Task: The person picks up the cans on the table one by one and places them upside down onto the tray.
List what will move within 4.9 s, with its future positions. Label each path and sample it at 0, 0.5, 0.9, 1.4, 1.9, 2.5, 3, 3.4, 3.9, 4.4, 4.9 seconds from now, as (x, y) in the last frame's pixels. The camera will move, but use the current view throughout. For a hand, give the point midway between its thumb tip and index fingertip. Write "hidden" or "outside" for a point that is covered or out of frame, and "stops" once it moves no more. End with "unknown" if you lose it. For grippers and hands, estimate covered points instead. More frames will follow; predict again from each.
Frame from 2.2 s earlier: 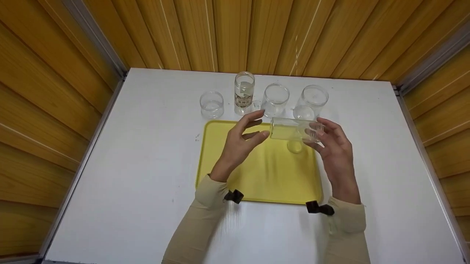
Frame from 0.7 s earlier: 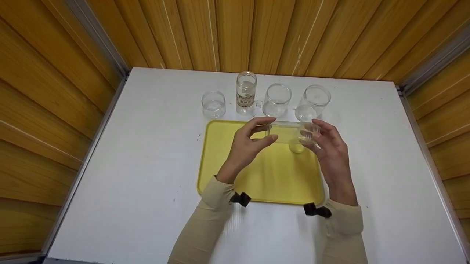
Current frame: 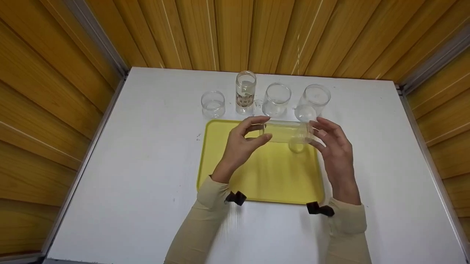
slim clear glass jar: (285, 132) (270, 131) (252, 127) (233, 125) (225, 127) (221, 128) stops
left hand: (273, 130) (261, 129) (247, 124) (233, 121) (229, 120) (225, 121) (222, 121) (223, 122) (224, 123) stops
right hand: (323, 127) (333, 126) (333, 127) (332, 139) (326, 146) (322, 149) stops

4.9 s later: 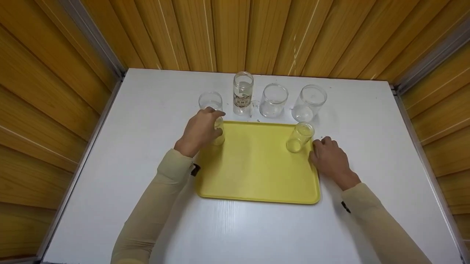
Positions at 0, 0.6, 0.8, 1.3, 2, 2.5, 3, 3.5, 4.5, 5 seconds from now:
short wide clear glass jar: (211, 104) (211, 104) (211, 104) (211, 104) (211, 104) (212, 104) (212, 104) (211, 104) (207, 98) (206, 95)
left hand: (224, 124) (231, 120) (227, 113) (212, 101) (216, 96) (219, 101) (220, 102) (218, 101) (215, 95) (211, 91)

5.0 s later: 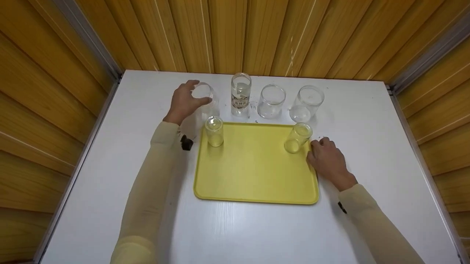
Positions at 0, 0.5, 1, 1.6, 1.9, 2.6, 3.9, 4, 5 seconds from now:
short wide clear glass jar: (204, 97) (205, 95) (205, 94) (208, 90) (210, 90) (220, 95) (237, 112) (238, 114) (247, 122)
left hand: (209, 93) (206, 91) (204, 88) (204, 85) (207, 85) (215, 91) (230, 109) (231, 109) (240, 119)

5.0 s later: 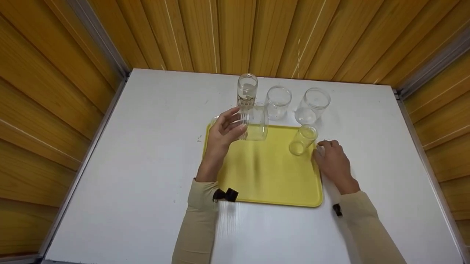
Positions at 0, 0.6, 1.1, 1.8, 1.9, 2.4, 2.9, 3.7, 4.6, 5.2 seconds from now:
short wide clear glass jar: (253, 122) (255, 123) (257, 125) (261, 127) (261, 127) (262, 127) (264, 129) (278, 129) (284, 139) (288, 143)
left hand: (246, 119) (248, 120) (250, 121) (253, 122) (253, 122) (254, 123) (256, 124) (231, 117) (204, 120) (206, 130)
right hand: (323, 149) (326, 120) (303, 122) (283, 124) (282, 124) (278, 124) (278, 127) (292, 127) (296, 138) (293, 143)

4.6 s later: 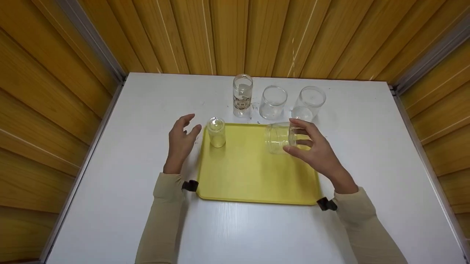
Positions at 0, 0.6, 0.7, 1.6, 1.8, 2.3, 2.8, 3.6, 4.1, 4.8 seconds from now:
short wide clear glass jar: (281, 138) (285, 142) (285, 143) (287, 156) (286, 161) (291, 167) (296, 169) (299, 170) stops
left hand: (201, 122) (203, 132) (204, 133) (208, 137) stops
right hand: (292, 137) (290, 142) (289, 143) (289, 157) (287, 162) (291, 166) (296, 168) (296, 170) stops

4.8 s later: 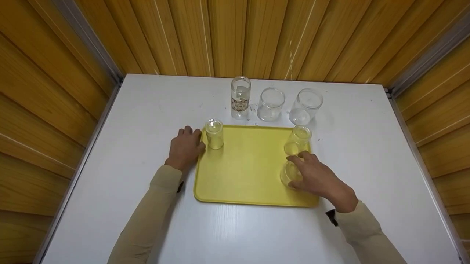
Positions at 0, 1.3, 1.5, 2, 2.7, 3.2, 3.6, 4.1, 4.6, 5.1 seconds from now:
right hand: (293, 174) (293, 165) (292, 161) (295, 150) (307, 126) (312, 114) (314, 109) (312, 103) (305, 102) (303, 100)

